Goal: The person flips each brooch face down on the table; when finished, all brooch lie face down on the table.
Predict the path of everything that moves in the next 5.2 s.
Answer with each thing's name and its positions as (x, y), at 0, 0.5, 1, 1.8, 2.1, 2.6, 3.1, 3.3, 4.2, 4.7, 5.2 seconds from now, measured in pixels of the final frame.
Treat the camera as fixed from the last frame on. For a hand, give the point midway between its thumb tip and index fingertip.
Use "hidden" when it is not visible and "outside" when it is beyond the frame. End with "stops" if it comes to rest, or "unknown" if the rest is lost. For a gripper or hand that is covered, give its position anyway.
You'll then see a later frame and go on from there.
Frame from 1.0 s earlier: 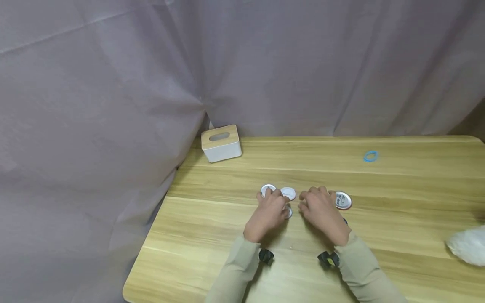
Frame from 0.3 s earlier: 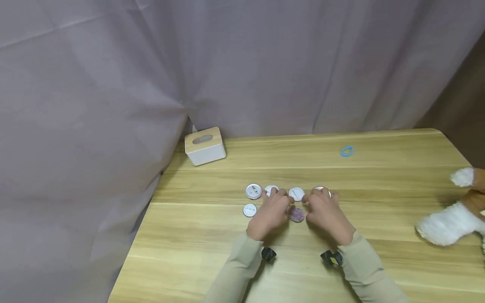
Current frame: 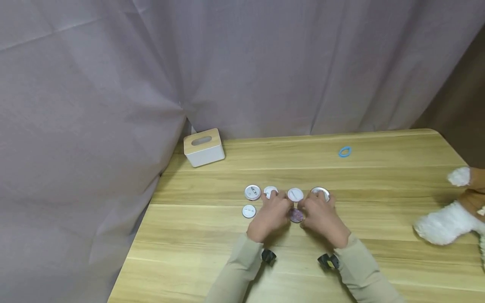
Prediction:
pinkish-purple round brooch with white back: (296, 215) (295, 213) (291, 211) (291, 208) (290, 207) (291, 210) (291, 211) (293, 212) hidden hidden hidden
left hand: (295, 213) (296, 213) (293, 212) (293, 209) (292, 208) (292, 210) (295, 210) (298, 208) (316, 212) (321, 217) (321, 218)
right hand: (309, 217) (308, 215) (304, 212) (302, 206) (301, 205) (302, 209) (304, 208) (306, 205) (325, 214) (330, 219) (330, 217)

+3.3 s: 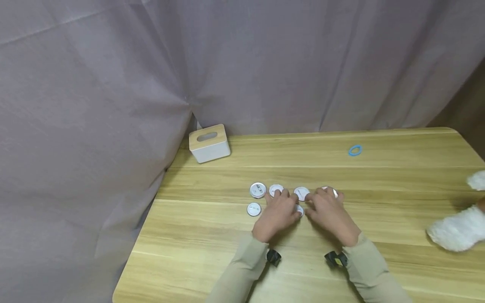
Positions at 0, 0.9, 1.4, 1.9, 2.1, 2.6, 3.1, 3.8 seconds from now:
left hand: (304, 208) (323, 213) (327, 217) (327, 218) (329, 217) (327, 213) (325, 211) (323, 209)
right hand: (313, 205) (332, 215) (338, 220) (337, 218) (337, 217) (338, 214) stops

